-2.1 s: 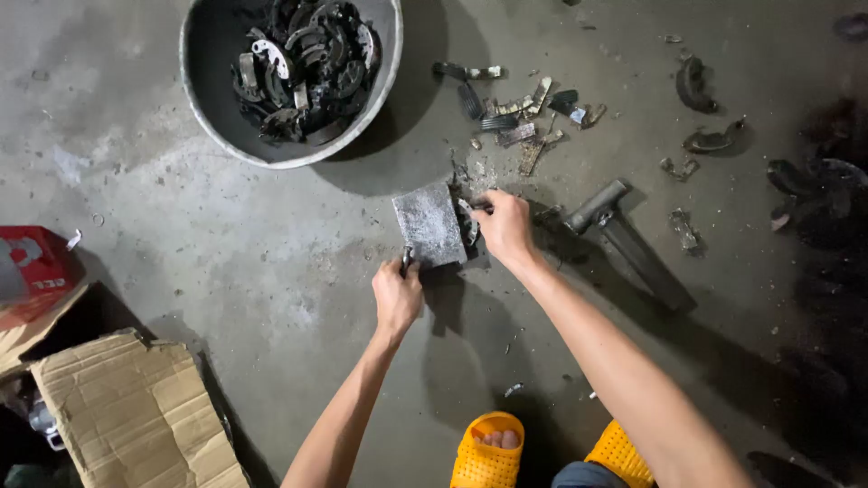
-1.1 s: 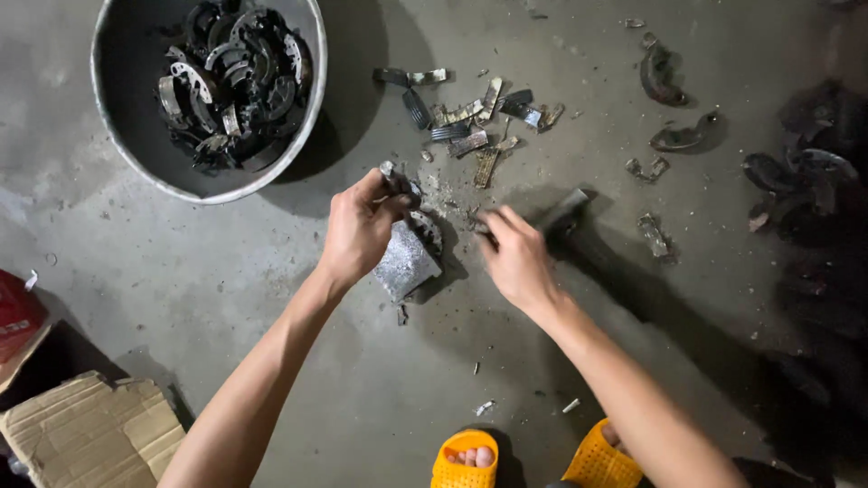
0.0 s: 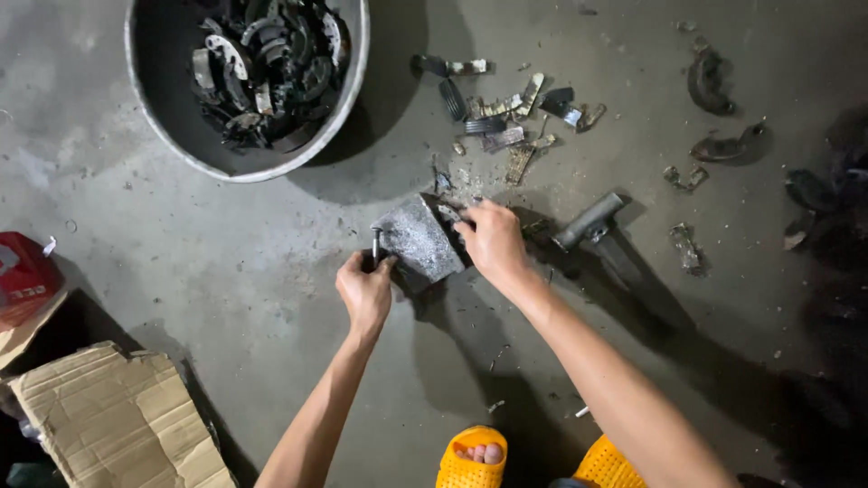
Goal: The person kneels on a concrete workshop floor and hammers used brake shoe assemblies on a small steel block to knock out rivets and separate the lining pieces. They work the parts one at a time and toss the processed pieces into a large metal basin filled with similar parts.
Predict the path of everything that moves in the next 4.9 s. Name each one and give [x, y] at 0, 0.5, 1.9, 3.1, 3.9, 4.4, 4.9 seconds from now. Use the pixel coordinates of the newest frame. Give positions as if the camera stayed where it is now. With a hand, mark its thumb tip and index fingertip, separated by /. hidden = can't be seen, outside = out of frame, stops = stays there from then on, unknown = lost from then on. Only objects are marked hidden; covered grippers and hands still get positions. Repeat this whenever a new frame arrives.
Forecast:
T-shaped steel hammer: [609, 249] [609, 249] [615, 262] [612, 270] [627, 213] [572, 221] [579, 256]
thin steel chisel: [376, 249] [381, 210] [476, 212] [491, 211] [495, 207] [487, 219] [463, 198]
small steel block: [419, 243] [435, 254] stops
curved brake shoe: [453, 218] [463, 241] stops
left hand: [393, 262]/[384, 263] [390, 218]/[385, 204] [474, 222]/[479, 217] [486, 220]/[493, 218] [485, 220]/[494, 211] [465, 244]/[487, 226] [462, 208]/[471, 208]
right hand: [457, 228]/[462, 222] [572, 222]/[594, 219] [602, 265]/[600, 232] [602, 272]/[593, 270] [597, 226]/[618, 177] [564, 240]/[562, 229] [565, 266]/[573, 235]

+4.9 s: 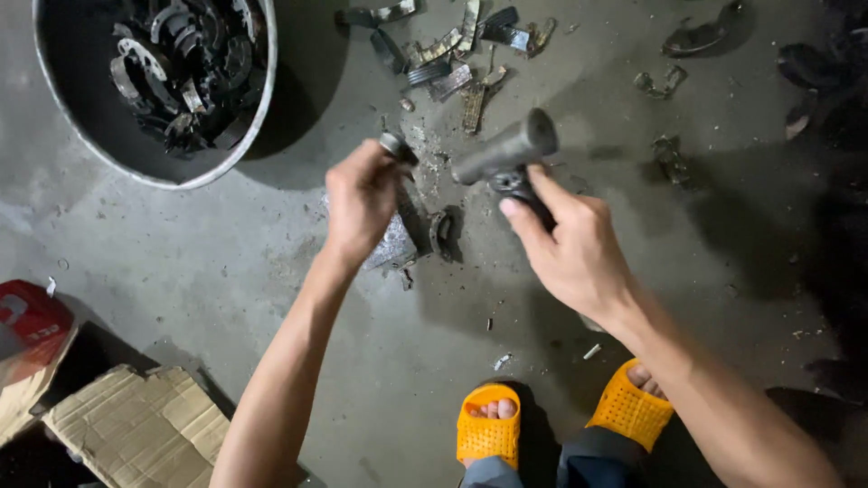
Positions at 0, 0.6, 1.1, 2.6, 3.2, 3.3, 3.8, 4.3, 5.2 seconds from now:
T-shaped steel hammer: [521, 192] [569, 148] [569, 148] [569, 148] [581, 197] [583, 212] [537, 220] [560, 224] [589, 159]
thin steel chisel: [399, 153] [361, 169] [353, 180] [367, 167] [445, 166] [450, 171] [455, 187] [449, 191] [334, 160]
left hand: [402, 164]/[408, 162] [372, 171]/[364, 164] [364, 180]/[359, 176] [388, 172]/[385, 174] [440, 182]/[444, 184] [445, 191]/[451, 187] [452, 195]/[453, 199] [435, 206]/[442, 211] [357, 164]/[353, 158]
right hand: [505, 206]/[513, 170] [477, 216]/[431, 203] [447, 179]/[465, 162] [502, 157]/[499, 135] [557, 210]/[572, 221] [557, 218]/[563, 235] [524, 234]/[535, 238] [532, 218]/[532, 219] [578, 181]/[598, 142]

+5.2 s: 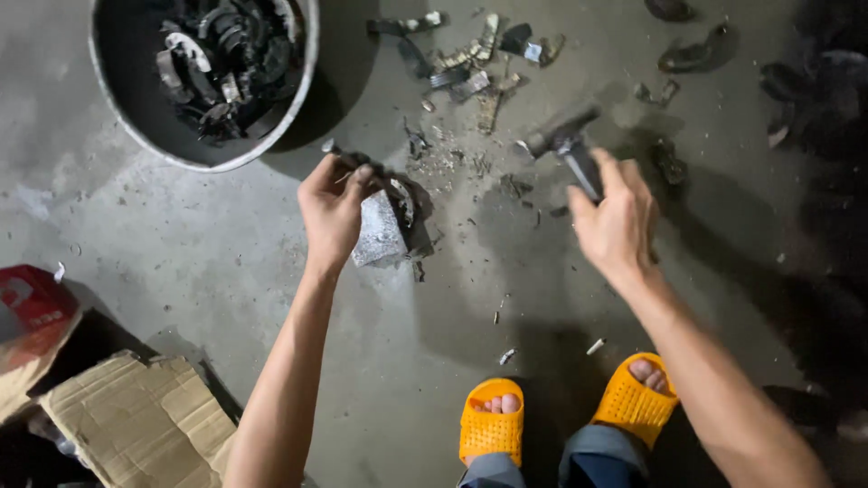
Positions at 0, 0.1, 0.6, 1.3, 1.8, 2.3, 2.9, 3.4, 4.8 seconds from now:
T-shaped steel hammer: [580, 168] [592, 154] [597, 157] [597, 157] [597, 157] [597, 157] [594, 154] [598, 159] [540, 223]
thin steel chisel: [347, 163] [342, 182] [309, 202] [349, 246] [287, 204] [397, 146] [417, 142] [417, 151] [428, 181]
small steel block: [380, 226] [380, 226] [380, 226] [390, 208] [378, 210] stops
curved brake shoe: [404, 199] [404, 199] [384, 187] [404, 188] [416, 189] [416, 189] hidden hidden hidden
left hand: [368, 167]/[364, 162] [362, 176]/[355, 169] [344, 194]/[341, 189] [380, 240]/[379, 241] [337, 201]/[337, 196] [423, 165]/[419, 162] [425, 169]/[434, 160] [425, 172]/[439, 164] [433, 196]/[438, 196]
right hand: [570, 192]/[588, 156] [589, 182]/[606, 147] [406, 187]/[404, 164] [465, 179]/[472, 161] [450, 199]/[444, 197] [505, 179]/[508, 155] [574, 184]/[592, 148] [594, 188]/[608, 157] [539, 234]/[533, 214]

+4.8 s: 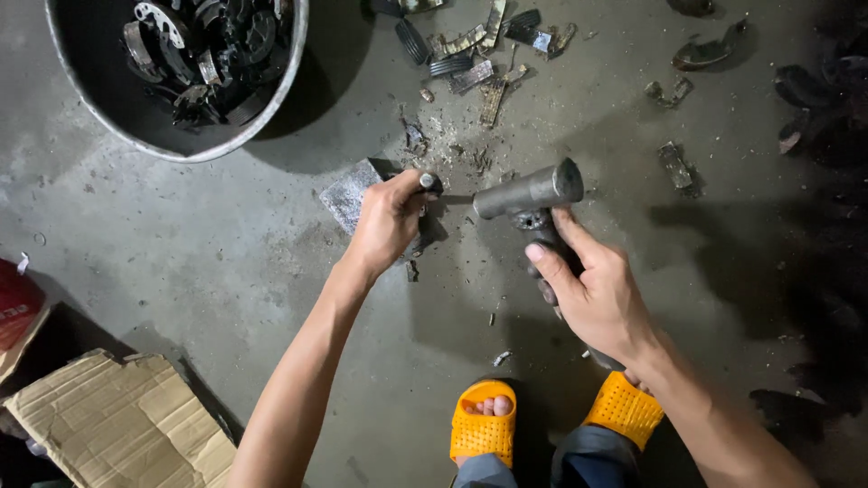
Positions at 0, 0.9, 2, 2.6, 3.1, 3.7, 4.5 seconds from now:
T-shaped steel hammer: [542, 236] [558, 221] [614, 160] [618, 145] stops
thin steel chisel: [426, 187] [452, 169] [501, 167] stops
curved brake shoe: hidden hidden [415, 127] [432, 185] [445, 200] [457, 200] [455, 217]
left hand: [426, 194]/[431, 195] [431, 201]/[449, 174] [424, 150]/[399, 142] [439, 188]/[417, 175] [435, 195]/[433, 185] [456, 212]/[443, 188] [451, 233]/[447, 239]
right hand: [539, 244]/[532, 221] [537, 231]/[532, 218] [599, 174]/[609, 158] [456, 211]/[456, 169] [469, 202]/[468, 197] [539, 144]/[556, 80] [489, 227]/[482, 203]

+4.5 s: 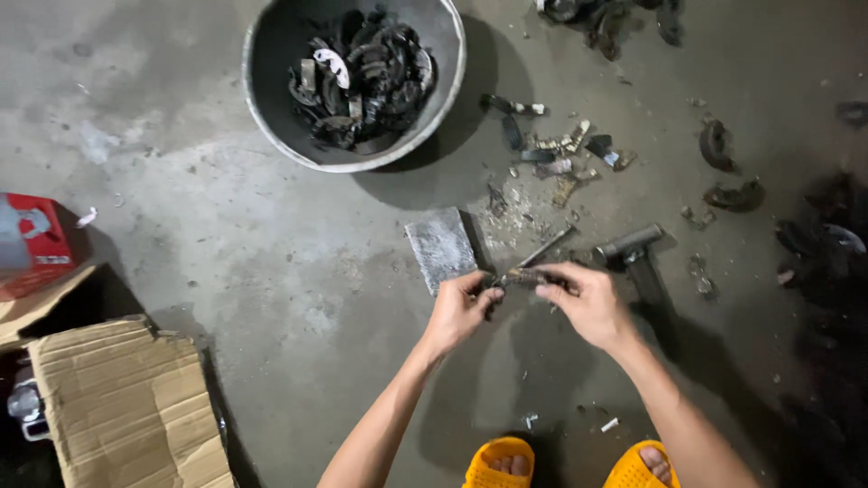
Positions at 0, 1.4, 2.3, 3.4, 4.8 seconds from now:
dark curved brake shoe: hidden [612, 43] [401, 68] hidden hidden
dark curved brake shoe: hidden [669, 1] [669, 1] [695, 10] [565, 193]
left hand: [503, 292]/[498, 296] [615, 63]/[599, 52] [405, 50]/[385, 4] [688, 32]/[694, 25] [573, 173]/[558, 191]
right hand: [539, 292]/[536, 273] [615, 271]/[635, 248] [614, 268]/[634, 242] [609, 264]/[631, 234] [620, 266]/[639, 243]

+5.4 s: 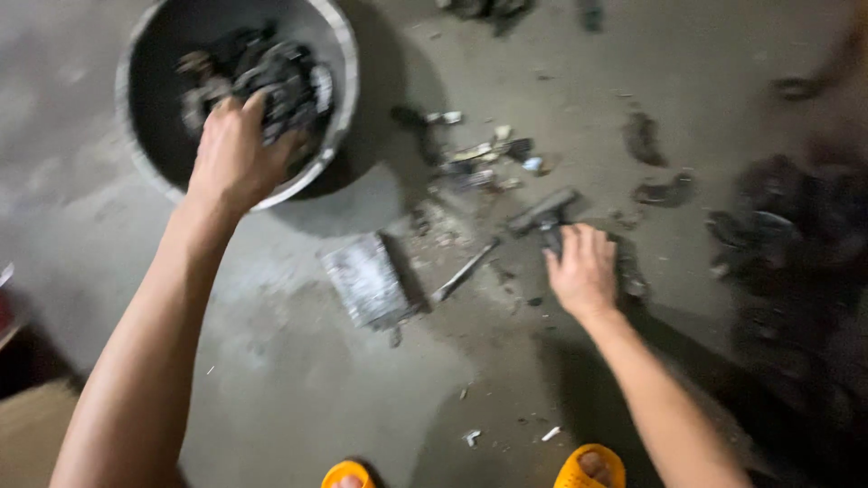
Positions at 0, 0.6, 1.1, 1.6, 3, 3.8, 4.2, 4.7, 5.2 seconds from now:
T-shaped steel hammer: [552, 236] [552, 236] [552, 236] [552, 236] [386, 301] [377, 277] [364, 270] [367, 264] [374, 306]
curved brake shoe with lining: hidden outside outside [536, 52] [351, 283] stops
left hand: [294, 142]/[269, 108] [428, 117]/[425, 103] [479, 2]/outside [520, 63]/[517, 52] [377, 311]/[358, 292] [373, 314]/[358, 313] [373, 316]/[355, 319] [374, 319]/[357, 323] [376, 310]/[361, 309]
right hand: [548, 251]/[562, 230] [546, 236]/[565, 212] [548, 238]/[566, 214] [547, 237]/[567, 211] [386, 312]/[405, 313] [374, 294]/[397, 294] [366, 280]/[383, 288] [366, 275]/[396, 275] [370, 308]/[392, 316]

